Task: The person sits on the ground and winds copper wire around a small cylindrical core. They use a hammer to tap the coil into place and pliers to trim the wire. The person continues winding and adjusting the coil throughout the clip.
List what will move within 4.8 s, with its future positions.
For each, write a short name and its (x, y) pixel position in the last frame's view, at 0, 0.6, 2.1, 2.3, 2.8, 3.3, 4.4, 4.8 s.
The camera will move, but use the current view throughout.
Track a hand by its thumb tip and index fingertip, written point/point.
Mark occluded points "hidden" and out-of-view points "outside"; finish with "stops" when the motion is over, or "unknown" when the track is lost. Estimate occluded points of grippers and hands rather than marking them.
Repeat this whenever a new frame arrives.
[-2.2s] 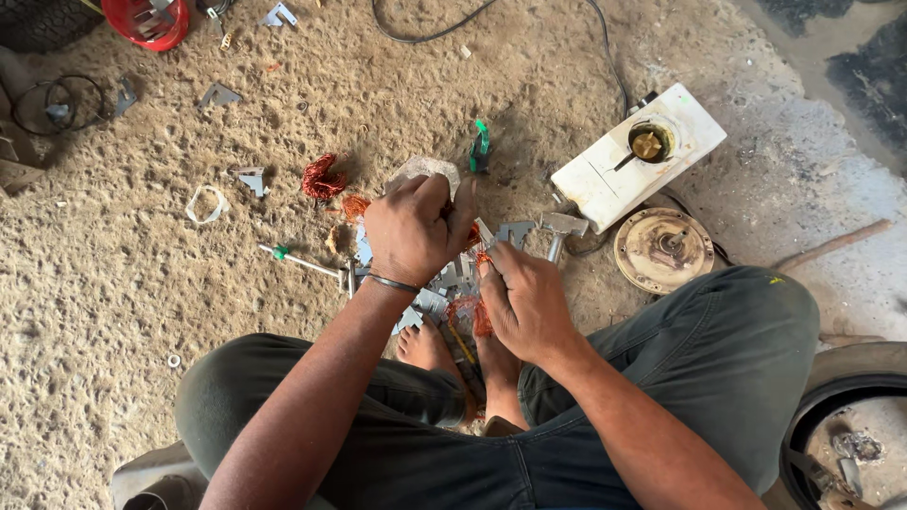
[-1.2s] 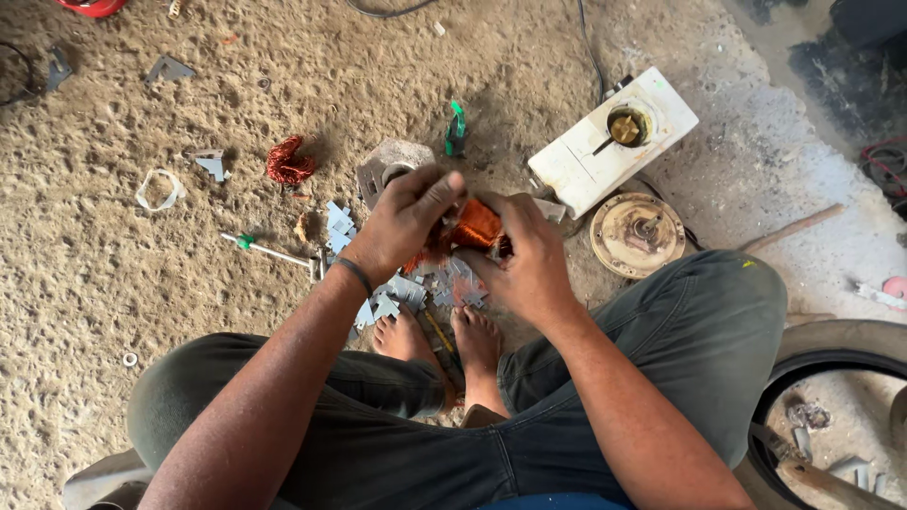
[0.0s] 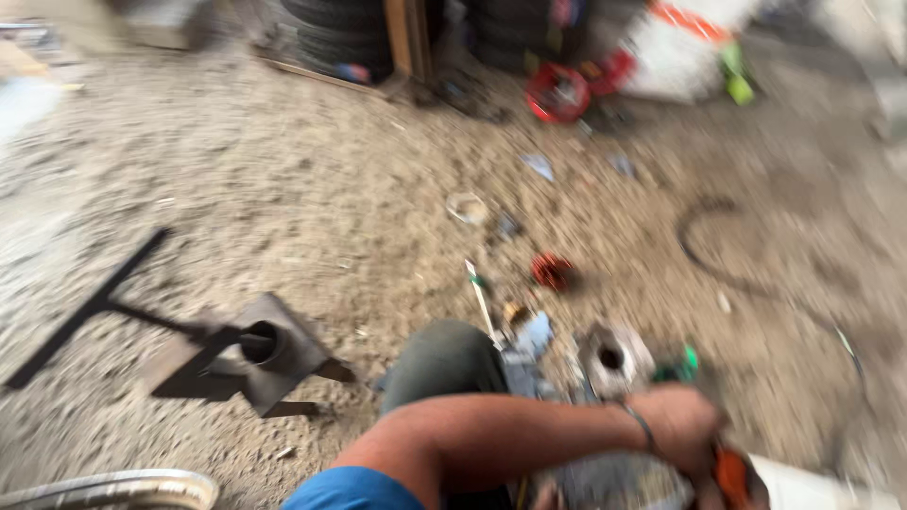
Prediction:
copper wire coil on a small bobbin: (731, 475) (723, 490) (736, 482) (724, 484) (727, 495) (735, 502) (708, 486) (735, 505)
loose tangle of thin copper wire: outside outside outside outside outside hidden hidden (730, 497)
left hand: (704, 477)/(702, 452) (692, 421)/(689, 412) (714, 461)/(715, 450) (711, 460)/(722, 451) (710, 464)/(731, 457) (710, 477)/(721, 467) (712, 469)/(709, 453) (716, 427)/(703, 426)

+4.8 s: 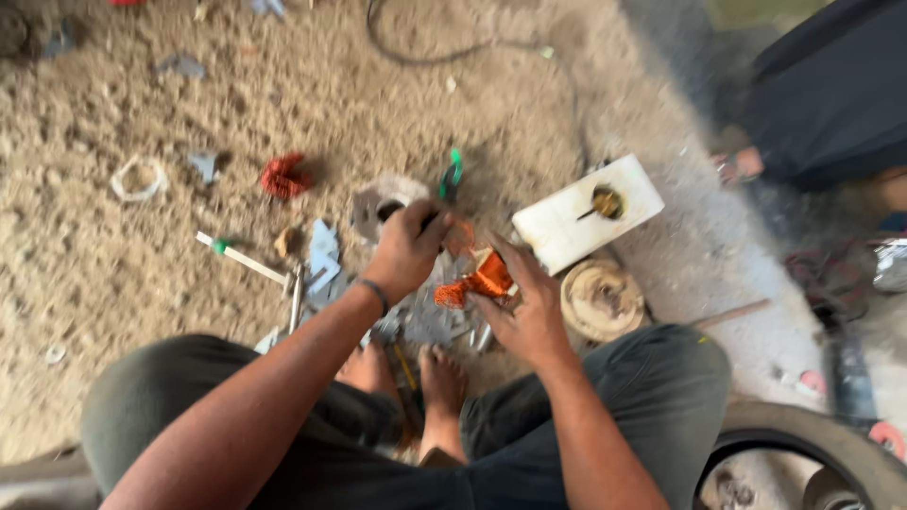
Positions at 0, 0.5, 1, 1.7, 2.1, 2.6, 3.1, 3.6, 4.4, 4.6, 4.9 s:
copper wire coil on a small bobbin: (492, 273) (492, 291) (521, 264) (502, 273) (490, 281) (518, 267) (516, 266) (513, 266) (505, 272) stops
loose tangle of thin copper wire: (452, 293) (432, 338) (396, 298) (413, 315) (452, 285) (465, 270) (480, 264) (476, 258) (441, 280) (456, 261) hidden
left hand: (454, 219)/(449, 225) (476, 273)/(485, 258) (472, 252)/(467, 251) (478, 262)/(478, 253) (473, 250)/(473, 244) (447, 240)/(455, 237) (487, 284)/(489, 259) (487, 272)/(487, 257) (458, 236)/(457, 227) (480, 273)/(479, 245) (477, 278)/(473, 263)
right hand: (466, 297)/(483, 236) (467, 311)/(494, 246) (497, 286)/(525, 239) (486, 295)/(499, 249) (477, 307)/(485, 255) (496, 282)/(514, 250) (485, 285)/(513, 251) (485, 285)/(509, 254) stops

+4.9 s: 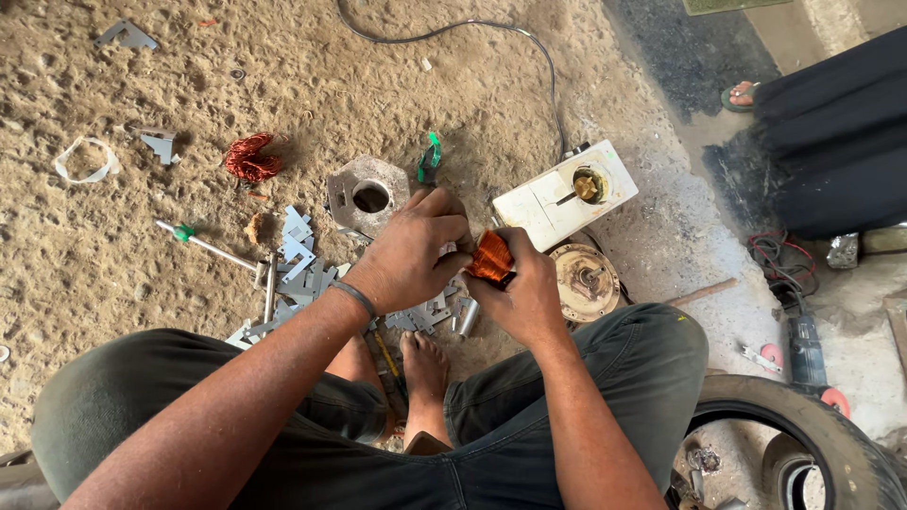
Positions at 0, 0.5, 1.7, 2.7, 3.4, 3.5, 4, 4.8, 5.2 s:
copper wire coil on a small bobbin: (490, 258) (478, 258) (508, 240) (471, 255) (508, 231) (509, 231) (470, 262) (511, 227) (498, 234)
loose tangle of thin copper wire: hidden hidden (482, 313) (367, 277) (481, 302) (483, 305) (387, 268) (498, 290) (471, 289)
left hand: (464, 263)/(460, 248) (454, 224)/(448, 221) (468, 253)/(477, 220) (380, 198)/(390, 180) (463, 220)/(465, 206) (466, 228)/(469, 215) (411, 168)/(415, 173) (458, 232)/(478, 193) (475, 237)/(462, 233)
right hand: (467, 275)/(491, 240) (457, 279)/(479, 241) (506, 243)/(499, 221) (464, 281)/(479, 221) (518, 244)/(514, 208) (515, 244)/(514, 208) (460, 284)/(470, 232) (509, 249)/(523, 207) (482, 255)/(501, 211)

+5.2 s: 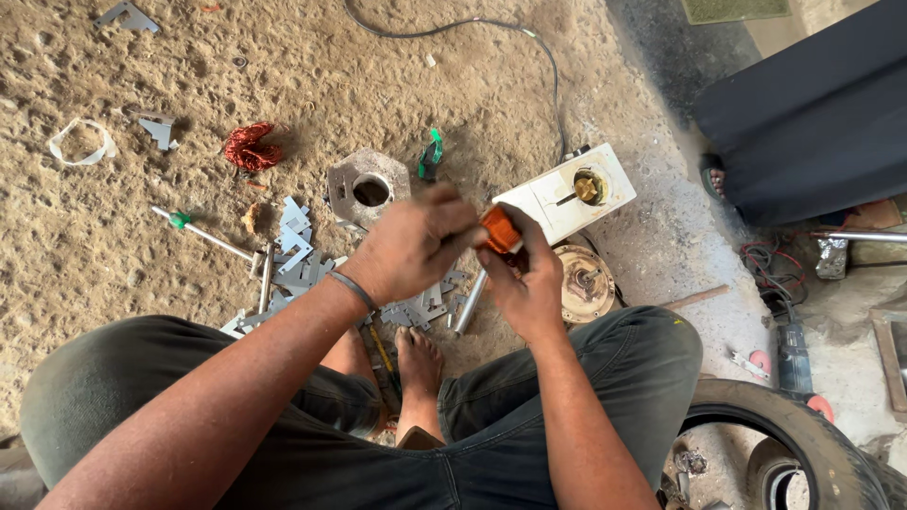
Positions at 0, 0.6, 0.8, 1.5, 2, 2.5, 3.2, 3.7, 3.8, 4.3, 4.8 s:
copper wire coil on a small bobbin: (497, 231) (490, 237) (493, 235) (487, 234) (479, 249) (483, 246) (482, 257) (503, 248) (498, 251) (487, 250) (497, 253)
loose tangle of thin copper wire: (469, 285) (431, 282) (490, 293) (491, 304) (492, 313) (471, 300) (443, 284) (455, 268) (456, 266) (437, 257) (421, 249)
left hand: (475, 233)/(462, 229) (424, 226)/(462, 167) (463, 237)/(486, 196) (472, 230)/(461, 222) (479, 224)/(463, 215) (468, 239)/(462, 223) (455, 218)/(442, 218) (446, 238)/(452, 198) (458, 241)/(472, 191) (465, 218)/(459, 212) (421, 194)/(429, 189)
right hand: (481, 251)/(501, 208) (483, 258)/(494, 214) (485, 259)/(495, 214) (477, 254)/(494, 211) (479, 264)/(473, 232) (478, 262)/(484, 224) (459, 282)/(480, 235) (488, 267)/(499, 225) (484, 272)/(494, 229) (478, 268)/(499, 231) (498, 269)/(517, 232)

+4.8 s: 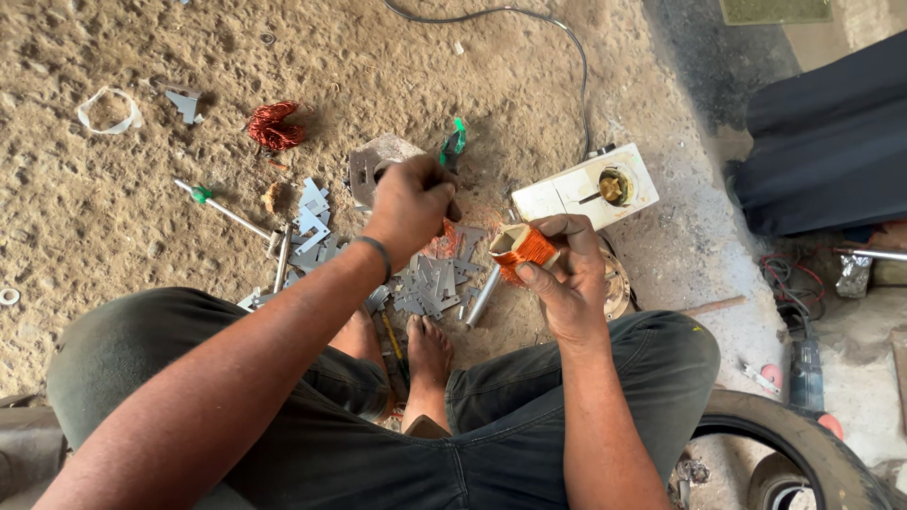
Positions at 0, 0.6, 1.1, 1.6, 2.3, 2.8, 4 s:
copper wire coil on a small bobbin: (523, 249) (530, 239) (539, 235) (531, 243) (516, 252) (520, 240) (513, 247)
loose tangle of thin copper wire: (444, 241) (507, 281) (510, 271) (479, 271) (435, 271) (466, 247) (505, 320)
left hand: (448, 185)/(457, 181) (497, 245)/(518, 211) (506, 234)/(510, 232) (491, 222)/(483, 222) (496, 235)/(488, 235) (497, 213)/(492, 210) (496, 231)/(499, 219)
right hand: (523, 266)/(545, 230) (523, 257)/(539, 216) (514, 256)/(538, 209) (503, 267)/(531, 219) (490, 280)/(512, 223) (498, 260)/(525, 214) (517, 243)/(504, 221)

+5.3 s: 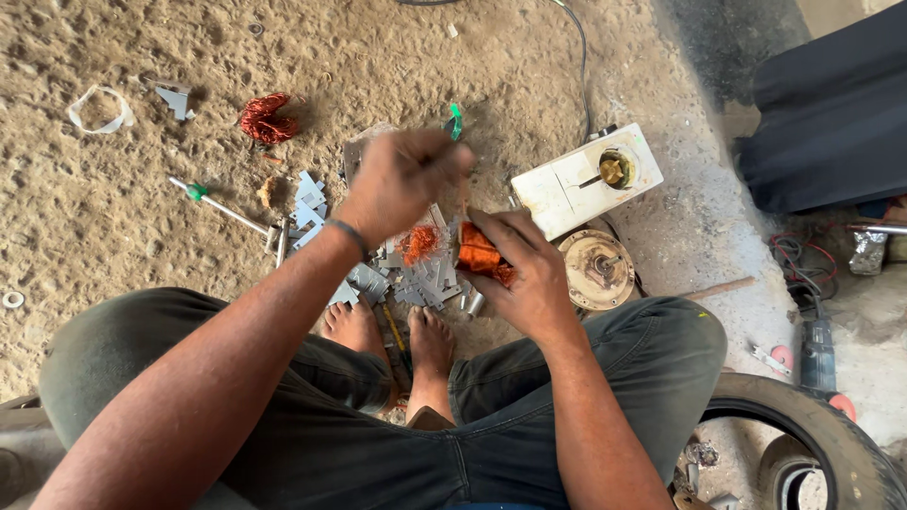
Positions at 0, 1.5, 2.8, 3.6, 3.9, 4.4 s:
copper wire coil on a small bobbin: (479, 249) (494, 245) (509, 235) (518, 223) (511, 223) (475, 235)
loose tangle of thin copper wire: (418, 244) (442, 253) (447, 275) (446, 277) (451, 273) (458, 267)
left hand: (463, 165)/(446, 186) (483, 217)/(475, 219) (483, 257)/(483, 236) (463, 212)/(453, 226) (449, 210)/(463, 201) (447, 206)/(455, 197)
right hand: (460, 274)/(473, 210) (477, 271)/(492, 208) (487, 259)/(511, 211) (486, 236)/(533, 206) (478, 238)/(526, 207) (466, 255)/(482, 204)

